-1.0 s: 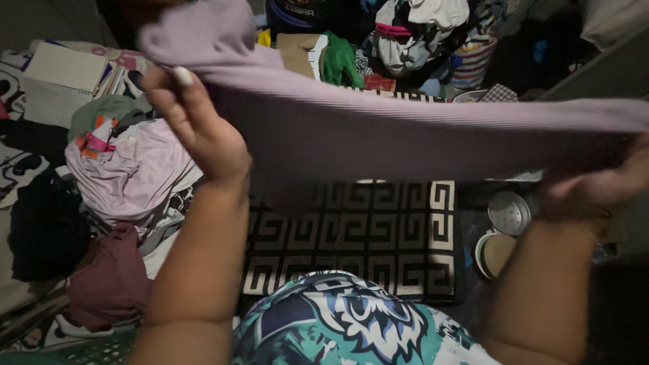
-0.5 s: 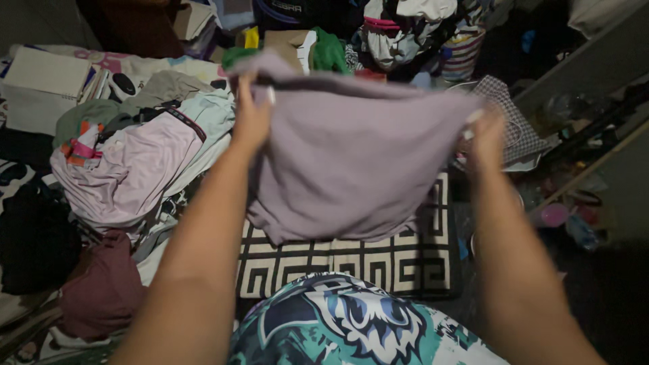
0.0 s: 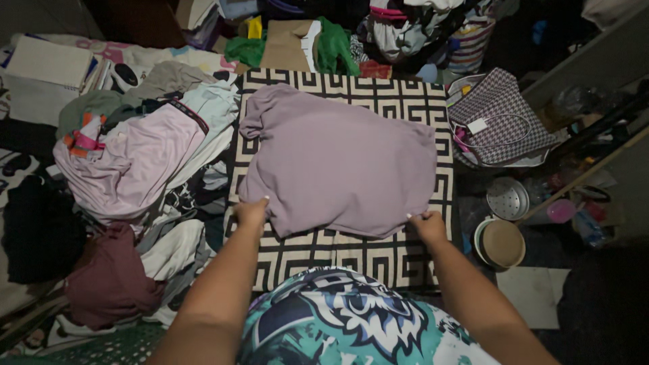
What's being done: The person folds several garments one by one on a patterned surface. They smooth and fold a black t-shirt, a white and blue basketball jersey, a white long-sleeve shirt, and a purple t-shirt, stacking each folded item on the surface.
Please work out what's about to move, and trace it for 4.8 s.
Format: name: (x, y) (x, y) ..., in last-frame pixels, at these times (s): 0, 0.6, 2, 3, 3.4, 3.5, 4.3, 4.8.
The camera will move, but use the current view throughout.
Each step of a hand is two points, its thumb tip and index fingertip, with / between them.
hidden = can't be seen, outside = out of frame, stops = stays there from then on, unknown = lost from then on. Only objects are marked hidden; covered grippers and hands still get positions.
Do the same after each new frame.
purple t-shirt: (340, 165) (342, 157) (340, 163) (339, 127) (340, 181) (339, 176) (340, 158) (339, 162)
left hand: (269, 196)/(253, 197) (235, 168)/(238, 168) (216, 187)/(221, 190) (180, 192)/(163, 160) (242, 234)/(242, 236) (243, 211)/(241, 221) (229, 182)/(223, 183) (248, 182)/(234, 183)
right hand: (409, 217)/(420, 218) (469, 192)/(471, 191) (477, 189)/(463, 191) (587, 158)/(559, 145) (480, 224)/(469, 221) (483, 216)/(470, 212) (454, 187)/(455, 181) (437, 190)/(446, 188)

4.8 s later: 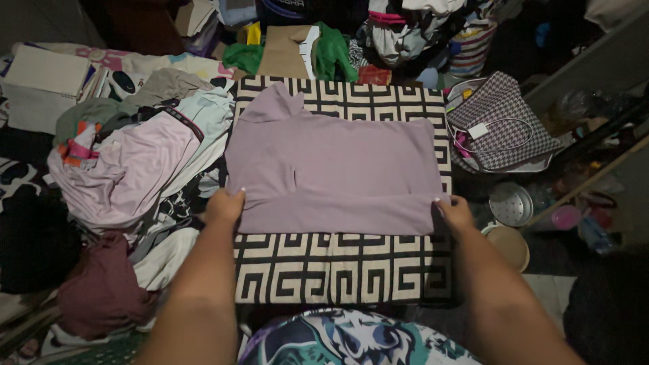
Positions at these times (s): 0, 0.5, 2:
left hand: (242, 193)/(228, 194) (245, 164)/(239, 160) (231, 133)/(229, 130)
right hand: (435, 199)/(444, 197) (439, 185)/(440, 182) (453, 144)/(449, 138)

